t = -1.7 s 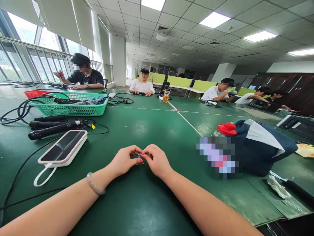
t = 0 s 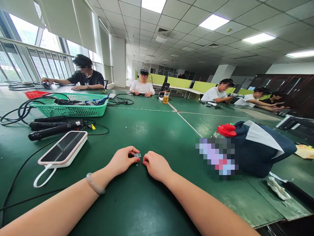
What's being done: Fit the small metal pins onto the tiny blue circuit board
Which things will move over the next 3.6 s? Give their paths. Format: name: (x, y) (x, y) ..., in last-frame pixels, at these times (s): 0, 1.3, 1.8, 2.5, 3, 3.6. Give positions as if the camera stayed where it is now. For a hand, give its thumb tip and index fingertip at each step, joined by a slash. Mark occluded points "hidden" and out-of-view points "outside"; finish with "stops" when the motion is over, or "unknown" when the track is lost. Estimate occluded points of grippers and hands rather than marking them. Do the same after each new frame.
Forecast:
left hand: (139, 159)/(139, 154) (138, 152)/(138, 149) (138, 153)/(138, 150) (141, 157)/(140, 152) (141, 155)/(140, 153) (142, 154)/(139, 152)
right hand: (144, 162)/(144, 164) (136, 166)/(135, 164) (137, 164)/(136, 166) (142, 154)/(139, 154) (144, 155)/(140, 150) (138, 166)/(136, 164)

